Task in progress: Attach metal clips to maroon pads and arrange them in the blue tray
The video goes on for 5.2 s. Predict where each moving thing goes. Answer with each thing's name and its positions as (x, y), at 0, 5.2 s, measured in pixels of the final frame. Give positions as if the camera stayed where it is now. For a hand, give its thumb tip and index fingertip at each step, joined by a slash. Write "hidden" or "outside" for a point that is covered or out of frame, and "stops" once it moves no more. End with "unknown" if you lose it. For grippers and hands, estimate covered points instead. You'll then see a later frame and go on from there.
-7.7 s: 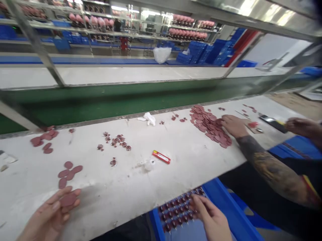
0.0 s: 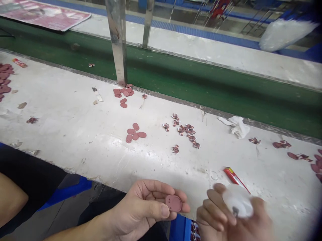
small white glue bottle: (237, 202) (216, 185)
left hand: (175, 216)/(174, 195) (148, 141)/(147, 137)

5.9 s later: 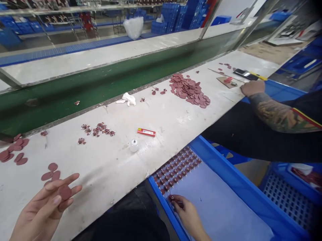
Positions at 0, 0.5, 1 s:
maroon oval pad: (172, 199) (166, 199) (166, 199)
maroon oval pad: (64, 193) (81, 187) (76, 185)
left hand: (64, 191)/(63, 181) (82, 189)/(76, 177) (78, 184)/(73, 177)

